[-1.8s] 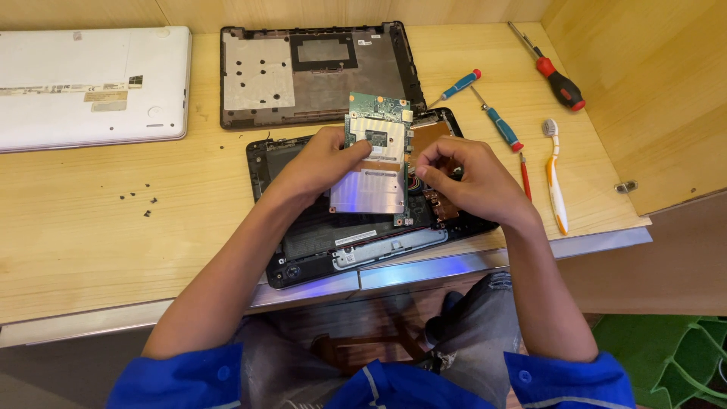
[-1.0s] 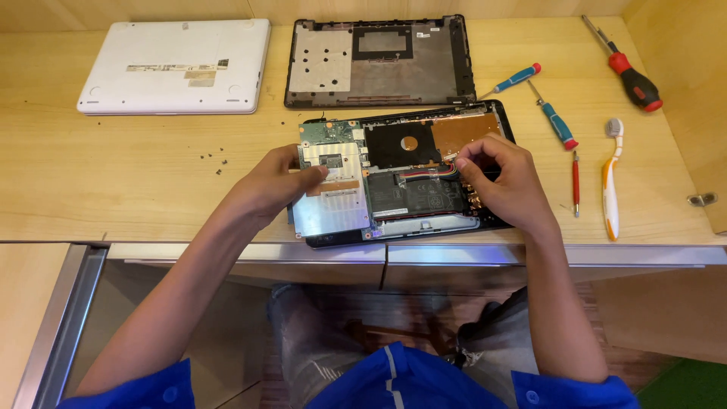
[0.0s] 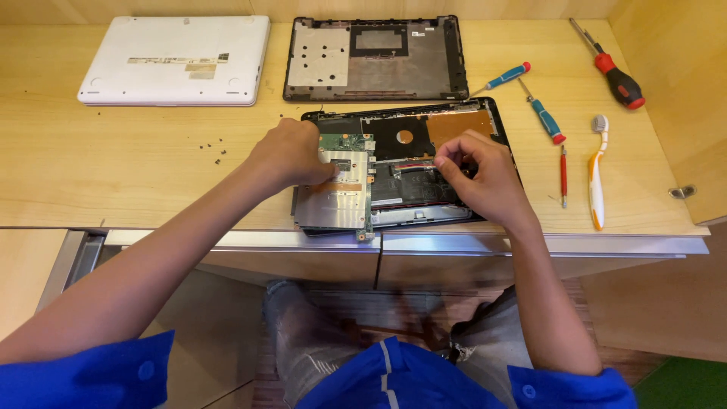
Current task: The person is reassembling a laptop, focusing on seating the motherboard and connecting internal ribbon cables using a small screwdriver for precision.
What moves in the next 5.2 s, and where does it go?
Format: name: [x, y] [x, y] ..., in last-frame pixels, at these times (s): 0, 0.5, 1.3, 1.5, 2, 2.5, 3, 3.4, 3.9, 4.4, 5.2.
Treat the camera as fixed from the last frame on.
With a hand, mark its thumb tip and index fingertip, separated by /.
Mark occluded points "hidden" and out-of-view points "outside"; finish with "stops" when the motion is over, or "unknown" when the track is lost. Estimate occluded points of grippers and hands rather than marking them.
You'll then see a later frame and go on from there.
left hand: [337, 176]/[310, 156] [326, 177]/[314, 146] [337, 237]/[337, 189] [337, 237]/[338, 190] [334, 239]/[336, 191] [333, 236]/[336, 191] [334, 236]/[337, 191] [335, 235]/[338, 193] [334, 235]/[339, 197] [383, 222]/[376, 181] [403, 212]/[406, 205]
right hand: [439, 160]/[440, 162] [361, 190]/[363, 197] [365, 183]/[362, 185] [359, 193]/[360, 196] [364, 198]/[365, 200] [363, 197]/[364, 199] [377, 186]/[375, 186] [404, 184]/[404, 184] [408, 180]/[406, 179] [424, 194]/[425, 201] [457, 198]/[448, 199]

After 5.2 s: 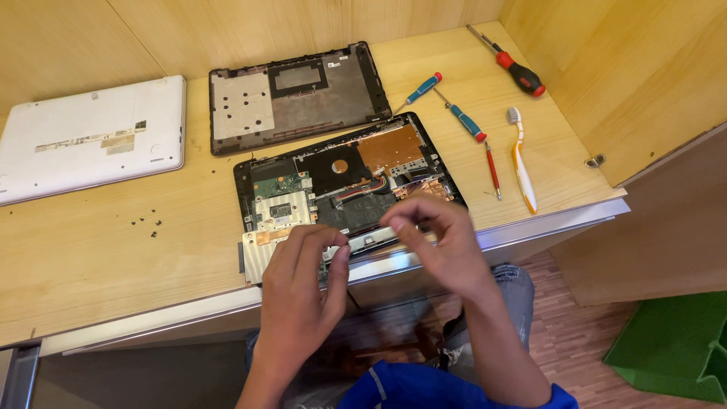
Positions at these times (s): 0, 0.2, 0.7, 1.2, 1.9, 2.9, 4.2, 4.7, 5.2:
thin red precision screwdriver: [493, 170] [493, 170] [493, 170] [492, 159] [341, 308] [330, 304] [304, 224] [301, 228] hidden
left hand: [341, 249]/[343, 242] [325, 276]/[325, 273] [321, 310]/[319, 329] [327, 318]/[328, 317] [295, 316]/[293, 315] [297, 314]/[297, 313] [312, 276]/[286, 251] stops
right hand: [392, 221]/[384, 223] [468, 141]/[473, 128] [506, 123]/[512, 117] [502, 169]/[502, 169] [352, 316]/[342, 304] [335, 307]/[330, 298] [312, 207]/[303, 212] [307, 210]/[302, 216] [290, 208]/[305, 218]

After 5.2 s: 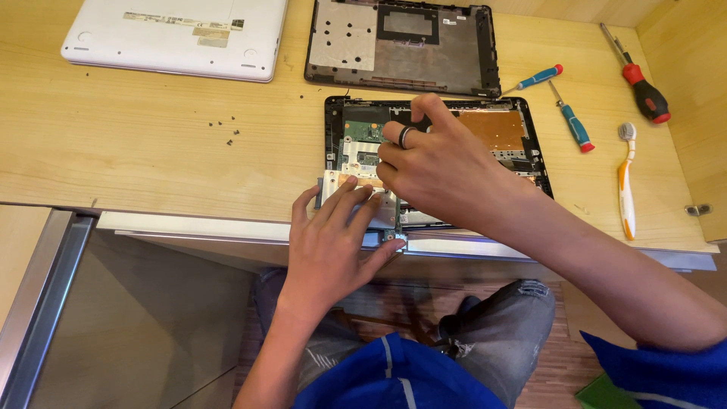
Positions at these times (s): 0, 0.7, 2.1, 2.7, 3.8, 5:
left hand: [404, 236]/[378, 199] [403, 234]/[374, 204] [400, 236]/[376, 200] [399, 236]/[377, 199] [378, 229]/[377, 201] [378, 204]/[380, 215]
right hand: [396, 157]/[408, 172] [393, 167]/[397, 172] [392, 174]/[394, 180] [387, 171]/[402, 184] [397, 170]/[429, 190] [395, 183]/[424, 182]

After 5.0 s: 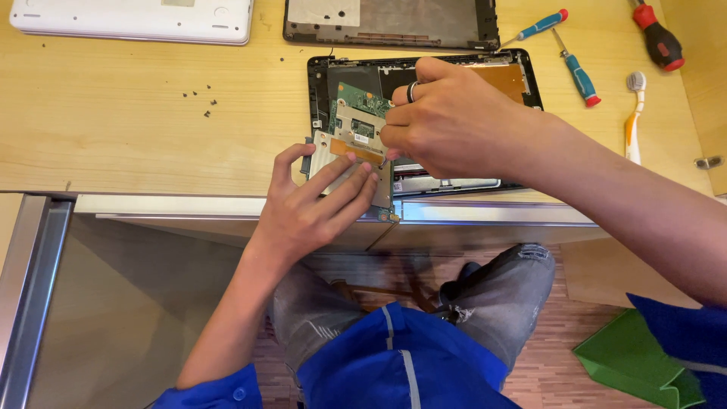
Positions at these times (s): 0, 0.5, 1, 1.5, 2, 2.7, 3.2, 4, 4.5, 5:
green laptop motherboard with silver heat shield: [356, 148] [358, 147] [358, 146] [359, 144] [353, 141] [361, 144] [403, 155] [447, 157] [459, 141] [446, 124]
left hand: [365, 171]/[369, 182] [368, 173]/[370, 179] [370, 180]/[378, 176] [370, 174]/[382, 170] [372, 181]/[373, 180] [363, 178]/[378, 168] [405, 206]/[426, 192] [423, 225]/[458, 208] [427, 221]/[455, 201] [413, 166]/[406, 147]
right hand: [384, 148]/[415, 145] [411, 138]/[404, 145] [395, 144]/[412, 162] [408, 133]/[420, 158] [381, 154]/[407, 164] [407, 128]/[423, 147] [466, 157]/[452, 154] [470, 188]/[464, 214] [482, 189]/[472, 200] [473, 163]/[460, 162]

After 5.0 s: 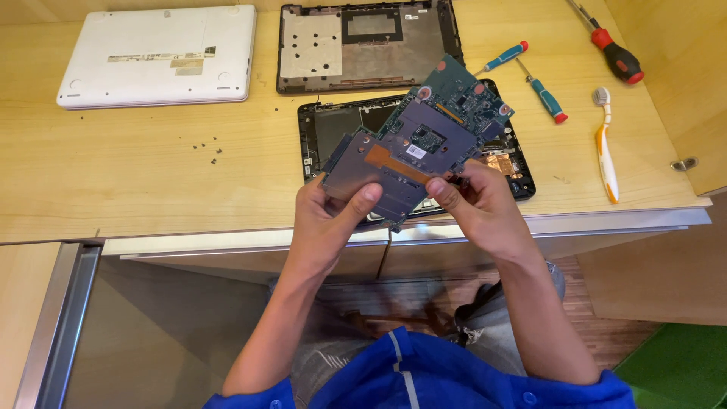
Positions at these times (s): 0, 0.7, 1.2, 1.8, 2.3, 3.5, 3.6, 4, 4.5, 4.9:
green laptop motherboard with silver heat shield: [411, 150] [401, 160] [392, 152] [372, 144] [377, 154] [382, 136] stops
thin red precision screwdriver: hidden hidden hidden [560, 117] [574, 117] hidden hidden [534, 151] [424, 222] [422, 223]
larger teal screwdriver with red cap: [546, 99] [546, 99] [546, 99] [545, 96] [548, 83] [551, 113] [559, 112] [536, 116] stops
left hand: [381, 188]/[376, 172] [382, 194]/[382, 178] [379, 172]/[377, 167] [361, 150]/[345, 122] [352, 151]/[337, 115] [383, 150]/[376, 154] [364, 155]/[367, 160] [382, 178]/[383, 168] [401, 209]/[395, 204] [403, 212]/[403, 211]
right hand: [443, 182]/[432, 182] [430, 174]/[429, 171] [421, 169]/[423, 166] [544, 114]/[558, 104] [551, 101]/[558, 88] [556, 125]/[564, 117] [562, 124]/[571, 115] [529, 156]/[528, 99] [424, 234]/[430, 199] [426, 233]/[434, 204]

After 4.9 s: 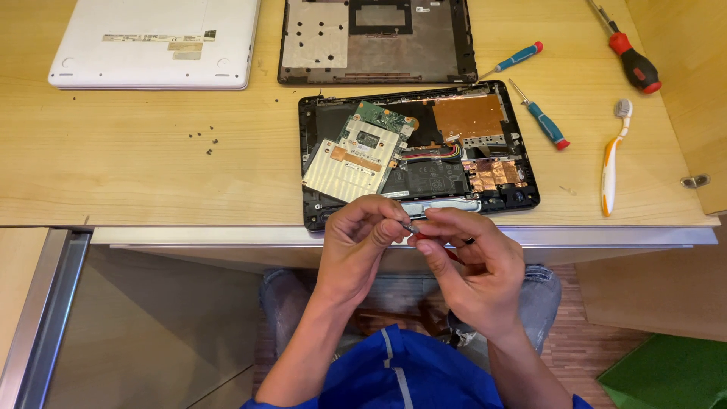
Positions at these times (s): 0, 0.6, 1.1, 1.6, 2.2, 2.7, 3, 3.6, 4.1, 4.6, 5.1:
green laptop motherboard with silver heat shield: [359, 155] [359, 155] [359, 155] [357, 164] [346, 170] [350, 175] [350, 175] [333, 175] [348, 187] [477, 262] [493, 274]
thin red precision screwdriver: [418, 234] [403, 239] [419, 209] [401, 164] [392, 186] [396, 192] [389, 198] [362, 228] [432, 202] [521, 134] [528, 138]
left hand: [399, 220]/[399, 218] [396, 233]/[396, 228] [355, 217]/[345, 196] [351, 195]/[300, 162] [297, 182]/[301, 174] [303, 193]/[310, 181] [304, 196]/[309, 187] [298, 216]/[301, 205] [287, 215]/[292, 193] [455, 348]/[485, 323] [451, 353]/[477, 260]
right hand: [421, 244]/[431, 214] [402, 239]/[401, 232] [421, 213]/[403, 207] [409, 168]/[399, 162] [396, 191]/[382, 181] [397, 197]/[387, 185] [393, 200]/[381, 189] [372, 232]/[354, 223] [435, 210]/[423, 188] [522, 144]/[513, 129] [528, 146]/[522, 132]

